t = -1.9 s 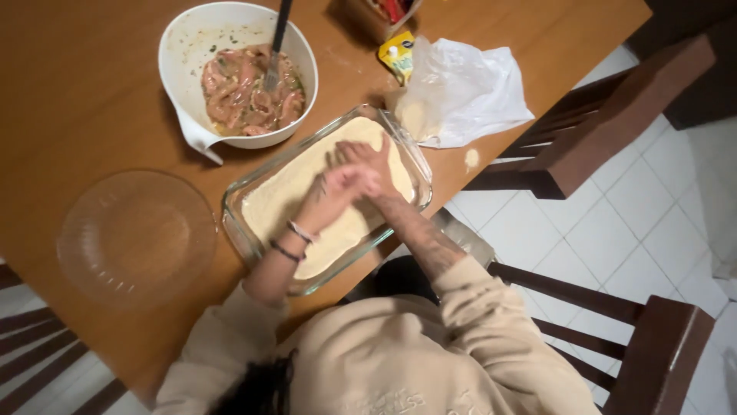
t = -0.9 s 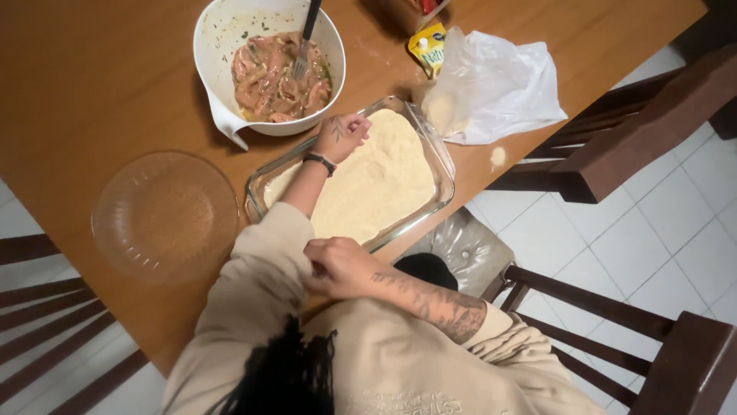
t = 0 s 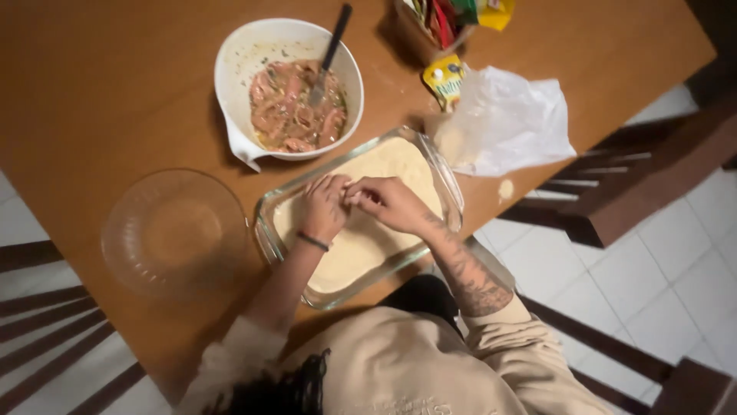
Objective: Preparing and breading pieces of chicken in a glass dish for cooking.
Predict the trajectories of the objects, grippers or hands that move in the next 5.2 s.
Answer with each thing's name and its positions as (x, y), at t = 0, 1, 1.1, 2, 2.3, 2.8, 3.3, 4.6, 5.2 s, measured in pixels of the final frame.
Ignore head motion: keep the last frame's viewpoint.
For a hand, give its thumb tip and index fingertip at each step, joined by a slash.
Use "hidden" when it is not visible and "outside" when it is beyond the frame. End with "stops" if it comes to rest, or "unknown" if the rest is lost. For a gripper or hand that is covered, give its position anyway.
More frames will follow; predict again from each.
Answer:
black-handled metal fork: (329, 55) (338, 73) (335, 75) (304, 105) (315, 101) (335, 93) (361, 98) (412, 241) (425, 245)
thin slice of marinated chicken: hidden hidden hidden hidden hidden hidden hidden (351, 238) (369, 238)
left hand: (347, 195)/(353, 182) (259, 162)/(250, 156) (258, 161)/(251, 160) (259, 161)/(250, 162) (260, 164)/(250, 161) (271, 178)/(245, 158) (285, 211)/(271, 190) (312, 261)/(307, 247) (369, 252)/(362, 252)
right hand: (356, 202)/(349, 198) (338, 52)/(346, 30) (335, 57)/(345, 49) (311, 97)/(319, 95) (329, 79)/(338, 79) (373, 68)/(376, 70) (407, 89)/(407, 89) (454, 240)/(457, 242) (457, 245)/(466, 241)

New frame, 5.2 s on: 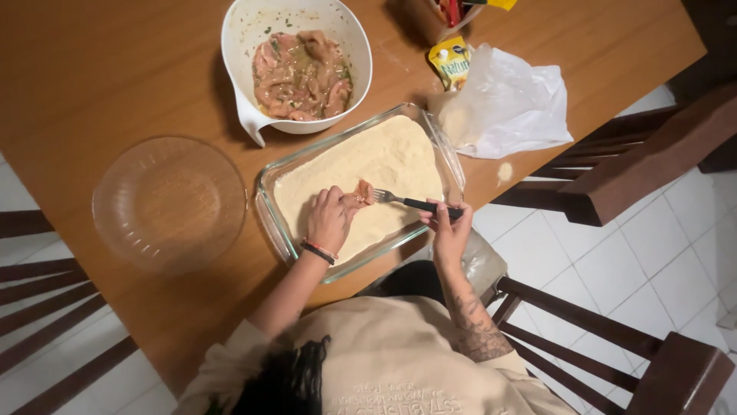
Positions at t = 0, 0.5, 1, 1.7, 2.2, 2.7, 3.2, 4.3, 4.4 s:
black-handled metal fork: (413, 203) (438, 202) (416, 210) (410, 213) (385, 234) (383, 226) (389, 214) (397, 204) (399, 206)
left hand: (358, 209)/(351, 210) (348, 214)/(336, 218) (332, 221)/(329, 211) stops
right hand: (444, 204)/(453, 202) (467, 198)/(477, 193) (429, 219)/(440, 208) (423, 219)/(432, 209) (395, 245)/(402, 237) (395, 236)/(400, 227) (406, 222)/(413, 214) (407, 216)/(412, 210) (415, 219)/(418, 212)

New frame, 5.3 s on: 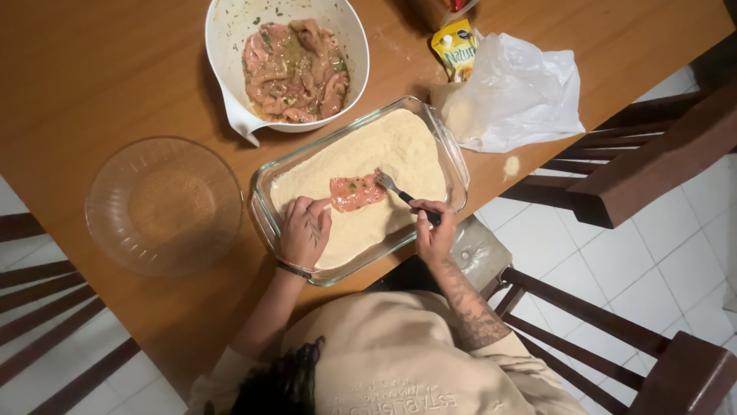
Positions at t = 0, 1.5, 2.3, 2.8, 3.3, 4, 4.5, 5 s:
black-handled metal fork: (407, 198) (392, 110) (363, 81) stops
left hand: (330, 212)/(331, 204) (321, 215)/(321, 206) (319, 213)/(320, 201) (324, 217)/(325, 204) (313, 212)/(318, 201) (317, 213)/(313, 196) (319, 213)/(319, 197) (319, 210)/(320, 197)
right hand: (421, 209)/(428, 203) (433, 88)/(422, 83) (414, 109)/(424, 95) (404, 198)/(401, 163) (402, 207)/(410, 161) (378, 200)/(378, 172) (403, 204)/(407, 200) (397, 189)/(407, 164)

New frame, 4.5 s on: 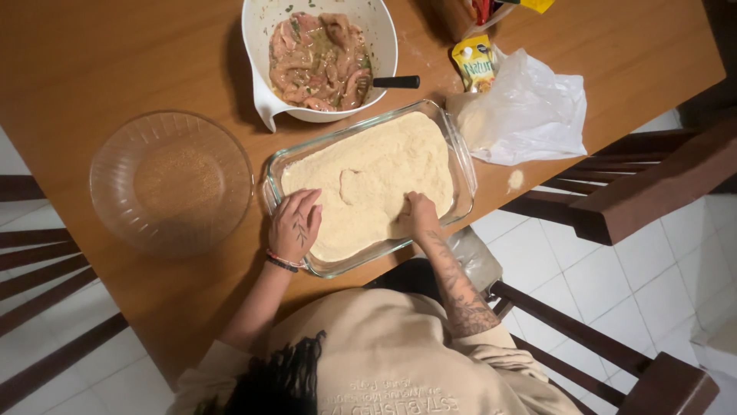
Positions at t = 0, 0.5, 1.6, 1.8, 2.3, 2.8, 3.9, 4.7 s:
right hand: (401, 207)/(405, 204) (399, 192)/(411, 168) (329, 203)/(345, 160) (336, 207)/(341, 166) (332, 210)/(338, 168) (333, 210)/(339, 169) (343, 201)/(355, 158) (335, 191)/(345, 199)

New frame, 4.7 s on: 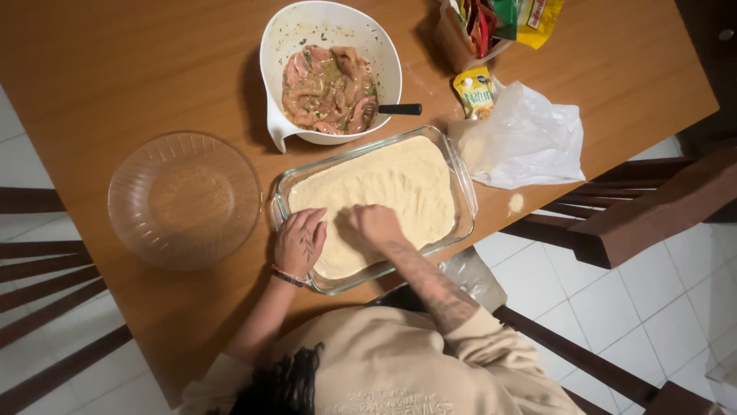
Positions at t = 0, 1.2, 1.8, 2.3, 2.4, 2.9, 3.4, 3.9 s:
right hand: (340, 213)/(350, 220) (341, 220)/(345, 224) (342, 200)/(347, 208) (340, 188)/(347, 199) (348, 208)/(354, 216) (342, 215)/(348, 221) (351, 215)/(355, 224) (369, 205)/(378, 215)

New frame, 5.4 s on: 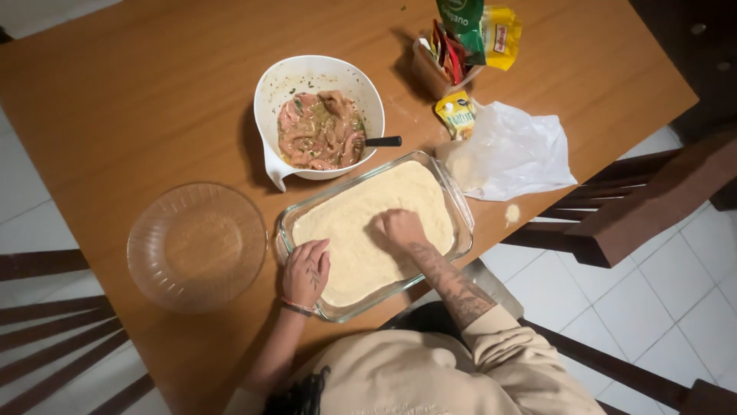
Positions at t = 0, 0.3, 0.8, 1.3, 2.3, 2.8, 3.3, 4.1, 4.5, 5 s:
right hand: (370, 221)/(381, 230) (363, 212)/(371, 219) (336, 239)/(345, 246) (363, 239)/(371, 248) (336, 234)/(344, 242) (370, 217)/(380, 228) (353, 232)/(361, 240) (390, 214)/(397, 211) (388, 225)/(396, 216) (386, 229)/(392, 216)

